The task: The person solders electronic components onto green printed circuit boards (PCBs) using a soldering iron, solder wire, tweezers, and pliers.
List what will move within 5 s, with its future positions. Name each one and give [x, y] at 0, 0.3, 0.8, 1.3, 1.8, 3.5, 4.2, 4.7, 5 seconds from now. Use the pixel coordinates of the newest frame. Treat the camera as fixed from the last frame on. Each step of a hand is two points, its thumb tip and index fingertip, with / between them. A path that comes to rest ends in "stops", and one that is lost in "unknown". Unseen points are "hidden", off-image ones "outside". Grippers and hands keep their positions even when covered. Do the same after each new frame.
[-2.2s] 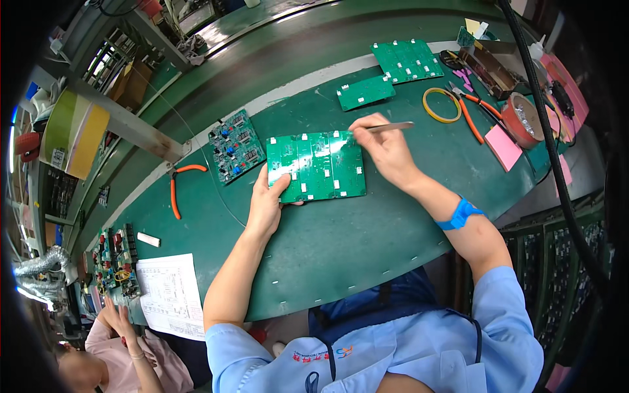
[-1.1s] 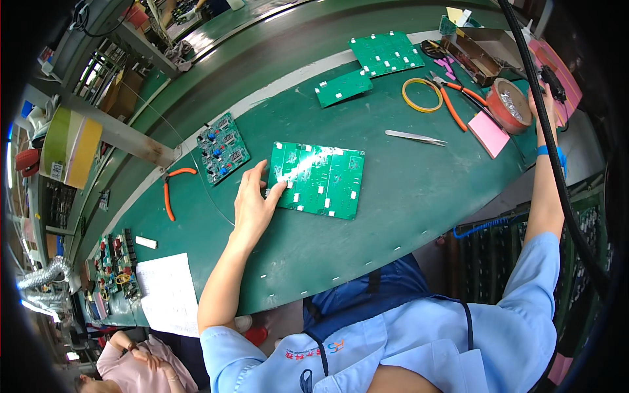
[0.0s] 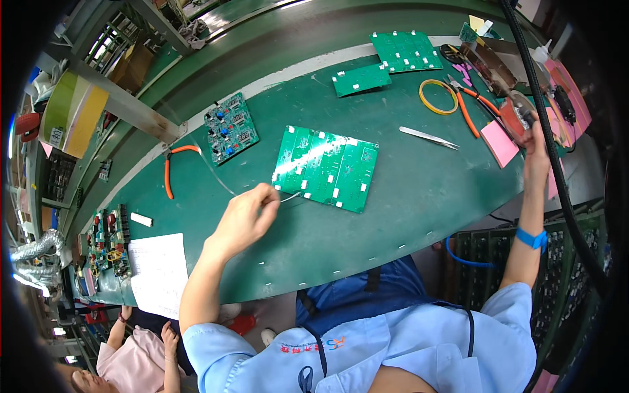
gray-handled soldering iron: [531, 123] [482, 155] [406, 163] [400, 161] [399, 166] [402, 166] stops
thin silver solder wire: [228, 190] [245, 175] [246, 170] [247, 169] [247, 169] stops
left hand: [271, 203]/[269, 203] [321, 179]/[315, 177] [319, 174]/[313, 171] [320, 174]/[313, 171] stops
right hand: [539, 124]/[533, 114] [489, 147]/[482, 135] [402, 150]/[398, 156] [395, 150]/[393, 157] [392, 157]/[390, 160] stops

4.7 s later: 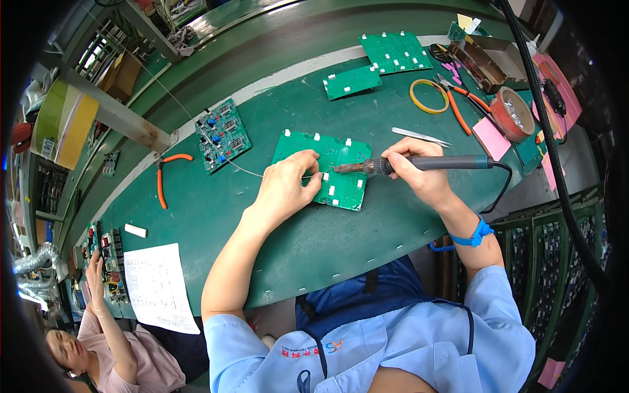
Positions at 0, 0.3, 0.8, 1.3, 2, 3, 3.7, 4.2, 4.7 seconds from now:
gray-handled soldering iron: [411, 164] [410, 164] [414, 163] [433, 159] [414, 168] [412, 170] [472, 148] [530, 145] [530, 83]
right hand: [390, 157]/[387, 160] [389, 156]/[386, 160] [396, 153]/[390, 155] [419, 147]/[412, 149] [393, 158]/[389, 161] [390, 162]/[387, 163] [457, 138]/[454, 132] [525, 140]/[529, 132] [539, 79]/[527, 79]

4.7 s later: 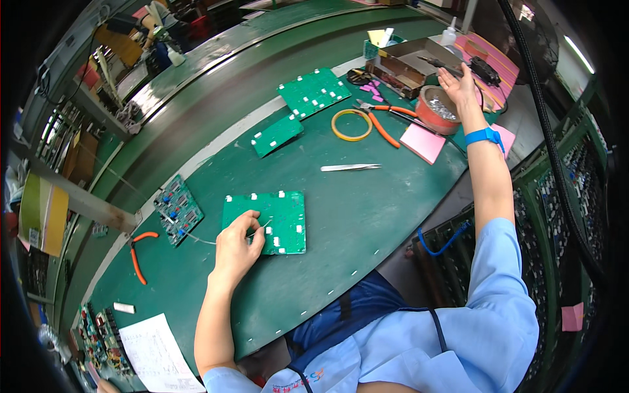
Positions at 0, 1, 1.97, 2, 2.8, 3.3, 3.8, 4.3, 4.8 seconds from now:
metal tweezers: [351, 167] [352, 157] [302, 194] [303, 193] [301, 191] [301, 192] [304, 181] [300, 192] [304, 185]
gray-handled soldering iron: [452, 72] [431, 82] stops
thin silver solder wire: [201, 241] [180, 262] stops
left hand: [258, 230]/[253, 230] [215, 262]/[207, 256] [240, 225]/[243, 220] [239, 225]/[243, 221] [241, 225]/[244, 217] stops
right hand: [462, 63]/[451, 67] [356, 168]/[354, 161] [289, 212]/[291, 209] [289, 212]/[291, 209] [287, 208]/[289, 207] [288, 213]/[290, 210] [287, 205]/[288, 204] [285, 212]/[288, 208] [285, 206]/[288, 204]

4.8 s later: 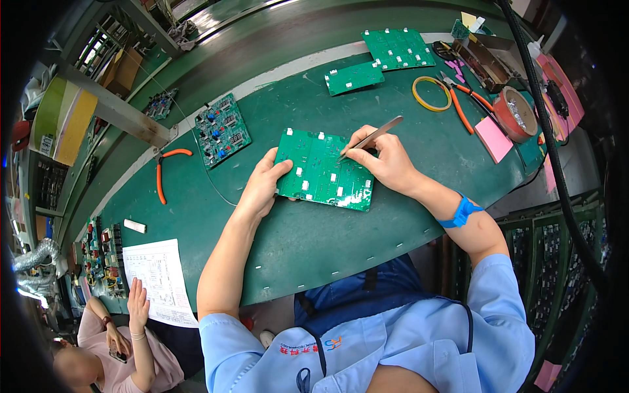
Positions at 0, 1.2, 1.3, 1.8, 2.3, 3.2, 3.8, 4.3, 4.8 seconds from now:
green circuit board with white connectors: [324, 169] [301, 138] [299, 138] [301, 134] [301, 136] [300, 134] [297, 131] [311, 132] [312, 131]
metal tweezers: [374, 137] [380, 133] [379, 132] [382, 129] [377, 137] [377, 150] hidden hidden hidden
left hand: [293, 160]/[297, 150] [262, 145]/[262, 125] [261, 145]/[262, 125] [262, 144]/[265, 127] [262, 143]/[265, 129] [262, 143]/[265, 129] [260, 142]/[263, 128] [265, 140]/[274, 132] [258, 138]/[284, 129]
right hand: [349, 153]/[351, 152] [403, 141]/[400, 130] [404, 139]/[399, 130] [409, 130]/[402, 127] [412, 138]/[401, 134] [397, 145]/[391, 144] [349, 116]/[336, 120] [355, 122]/[344, 121] [358, 118]/[345, 118]

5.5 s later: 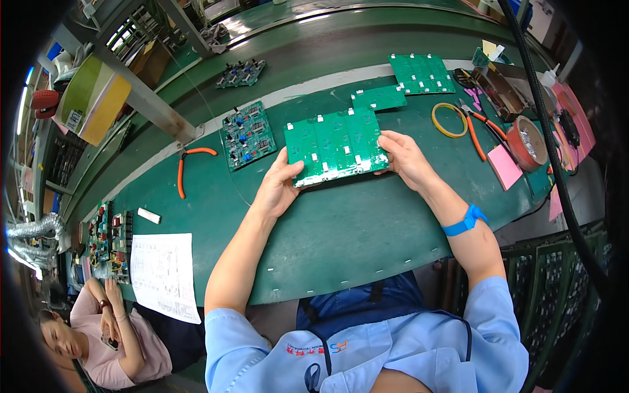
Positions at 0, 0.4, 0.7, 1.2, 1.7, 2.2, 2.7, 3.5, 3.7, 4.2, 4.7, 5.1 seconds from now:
green circuit board with white connectors: [335, 147] [336, 147] [336, 146] [337, 147] [338, 147] [337, 147] [339, 147] [337, 147] [337, 147] [369, 111] [385, 101] [382, 101]
green circuit board with blue and black components: [241, 74] [241, 74] [241, 74] [241, 74] [241, 74] [241, 74] [241, 74] [241, 74] [241, 74] [241, 74] [301, 46] [294, 44]
left hand: [301, 162]/[304, 141] [293, 151]/[304, 138] [292, 152]/[304, 138] [295, 154]/[304, 140] [294, 154]/[306, 144] [295, 156]/[303, 141] [296, 155]/[305, 141] [304, 160]/[311, 144] [301, 159]/[311, 145] [294, 116]/[296, 114] [321, 62]/[308, 56] [297, 68]/[291, 57]
right hand: [380, 136]/[367, 139] [381, 136]/[369, 135] [382, 136]/[368, 135] [381, 136]/[368, 137] [381, 134]/[370, 139] [386, 128]/[369, 136] [387, 127]/[370, 136] [375, 147]/[370, 132] [375, 147]/[370, 131] [408, 122]/[402, 108] [421, 116]/[418, 106] [417, 115]/[415, 103]

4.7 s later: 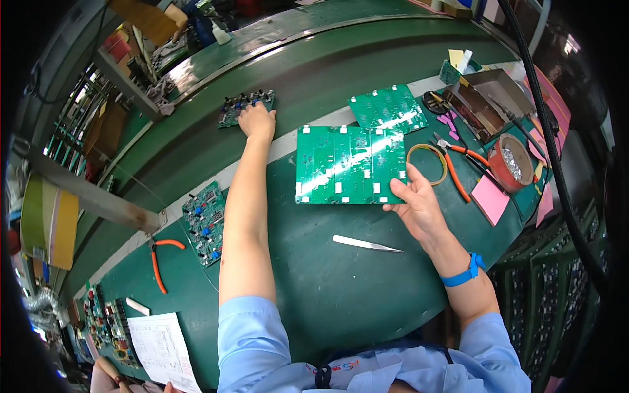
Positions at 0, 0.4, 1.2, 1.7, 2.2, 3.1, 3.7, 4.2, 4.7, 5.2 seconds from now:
green circuit board with white connectors: [351, 165] [348, 166] [326, 184] [327, 185] [326, 189] [305, 232] [306, 231] [306, 234] [280, 223] [334, 258]
green circuit board with blue and black components: [247, 108] [236, 113] [201, 221] stops
left hand: [275, 113]/[259, 108] [249, 131]/[240, 118] [205, 252]/[196, 240] [204, 251]/[200, 238] [221, 250]/[213, 233] [293, 258]/[295, 241] [288, 258]/[290, 241] [282, 260]/[294, 243] [289, 261]/[287, 241] [311, 272]/[306, 259]
right hand: [394, 179]/[390, 161] [390, 178]/[385, 158] [370, 191]/[363, 167] [371, 191]/[364, 168] [369, 194]/[362, 172] [347, 225]/[337, 207] [357, 206]/[335, 205] [357, 210]/[336, 204] [372, 206]/[352, 204] [392, 204]/[327, 231]

